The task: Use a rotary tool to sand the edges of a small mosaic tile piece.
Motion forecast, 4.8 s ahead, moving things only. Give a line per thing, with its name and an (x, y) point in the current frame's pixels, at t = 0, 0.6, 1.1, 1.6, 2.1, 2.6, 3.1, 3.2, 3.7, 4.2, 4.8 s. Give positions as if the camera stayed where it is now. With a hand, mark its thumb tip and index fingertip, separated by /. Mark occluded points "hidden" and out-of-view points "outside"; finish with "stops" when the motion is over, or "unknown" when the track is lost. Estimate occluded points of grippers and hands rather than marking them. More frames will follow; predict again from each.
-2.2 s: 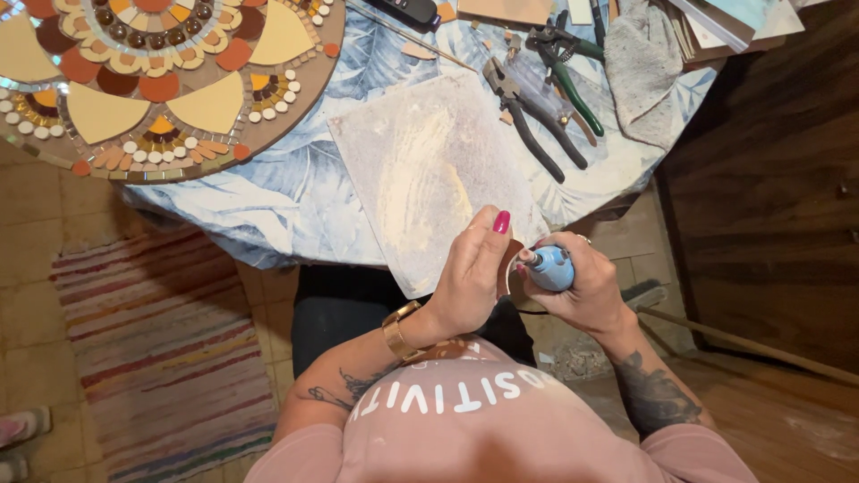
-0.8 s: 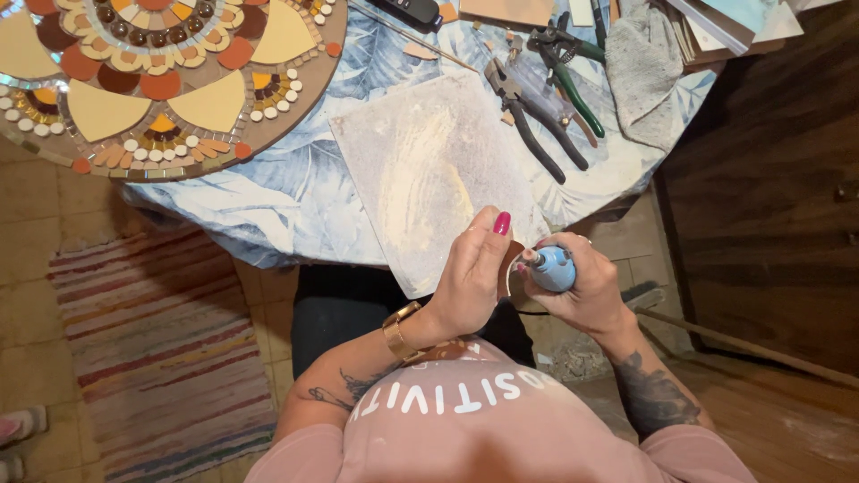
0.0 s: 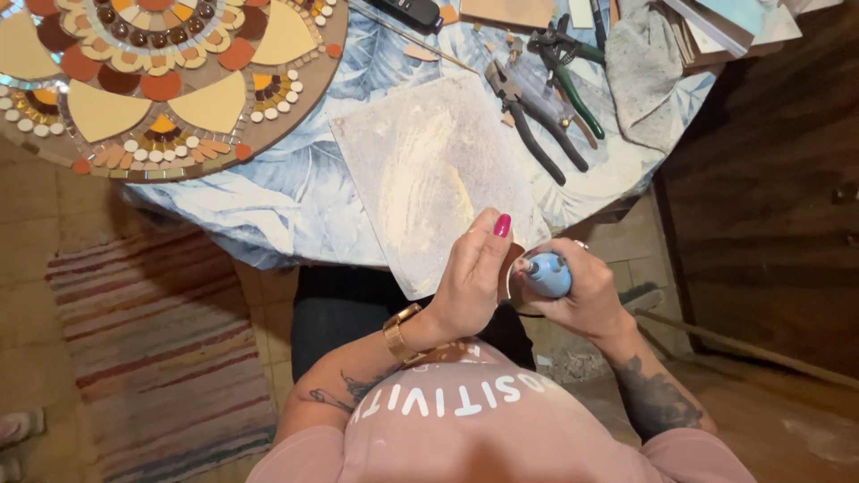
blue rotary tool: (548, 274) (543, 279) (547, 271) (547, 274) (553, 300) (538, 296) (531, 307) (543, 307) (593, 263) (587, 253) (556, 259)
small brown curved tile piece: (507, 267) (505, 267) (505, 267) (508, 266) (508, 242) (512, 244) (506, 234) (504, 227) (521, 227) (532, 237) (534, 254)
left hand: (499, 212)/(505, 255) (498, 215)/(505, 257) (496, 213)/(504, 252) (498, 216)/(506, 253) (505, 199)/(509, 237) (509, 195)/(513, 234) (502, 189)/(508, 226) (498, 188)/(504, 223) (512, 195)/(509, 210) (518, 212)/(516, 216) (529, 224)/(531, 232)
right hand: (515, 272)/(534, 250) (513, 283)/(529, 257) (519, 273)/(534, 250) (520, 270)/(536, 250) (534, 305)/(538, 275) (545, 312)/(532, 261) (537, 324)/(519, 278) (535, 329)/(521, 290) (556, 281)/(568, 253) (549, 262)/(564, 242) (520, 274)/(543, 234)

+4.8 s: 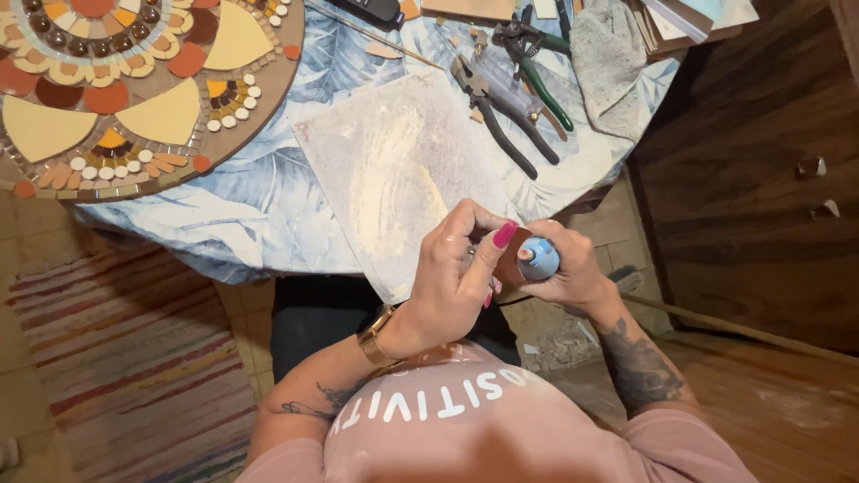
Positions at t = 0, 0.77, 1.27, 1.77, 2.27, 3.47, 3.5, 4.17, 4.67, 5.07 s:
blue rotary tool: (538, 258) (538, 267) (538, 275) (538, 273) (541, 279) stops
right hand: (503, 275)/(524, 233) (503, 284)/(518, 244) (506, 291)/(517, 257) (506, 293)/(520, 254) (507, 293)/(521, 265) stops

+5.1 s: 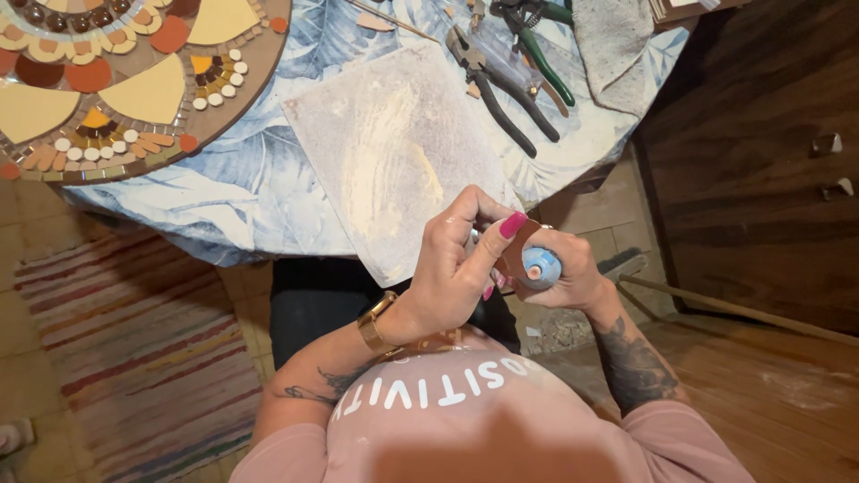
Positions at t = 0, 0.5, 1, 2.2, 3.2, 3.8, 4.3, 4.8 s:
blue rotary tool: (541, 267) (541, 266) (540, 267) (543, 266) (542, 257) (526, 243) (525, 232) (527, 242)
small brown curved tile piece: (515, 251) (517, 251) (517, 251) (521, 256) (519, 252) (499, 222) stops
left hand: (509, 214)/(514, 218) (511, 212)/(515, 219) (512, 213)/(515, 220) (518, 217)/(521, 221) (517, 220)/(520, 223) (496, 189)/(500, 195) stops
right hand: (504, 277)/(519, 252) (504, 277)/(518, 250) (506, 278)/(520, 252) (506, 281)/(521, 247) (507, 275)/(524, 234) (500, 261)/(509, 223) (500, 257)/(512, 216) (501, 270)/(509, 225)

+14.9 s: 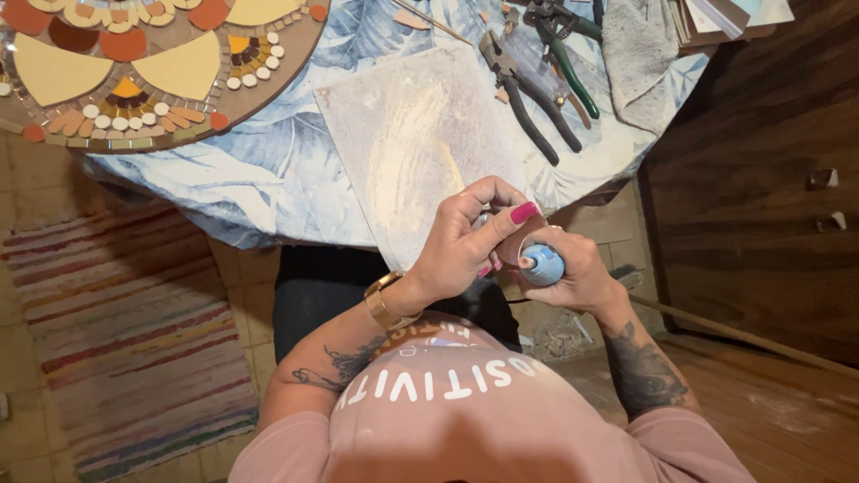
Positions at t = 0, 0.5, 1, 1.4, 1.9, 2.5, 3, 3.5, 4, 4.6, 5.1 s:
blue rotary tool: (541, 264) (541, 264) (542, 265) (544, 258) (543, 260) (544, 261) (547, 252) (544, 254) (589, 231) (552, 250) (549, 252)
right hand: (521, 274)/(525, 251) (519, 280)/(526, 250) (518, 284)/(524, 250) (517, 279)/(526, 243) (517, 278)/(527, 242) (519, 282)/(530, 243) (518, 273)/(531, 234) (521, 275)/(532, 233) (549, 242)/(564, 216) (527, 266)/(537, 230) (524, 272)/(531, 232)

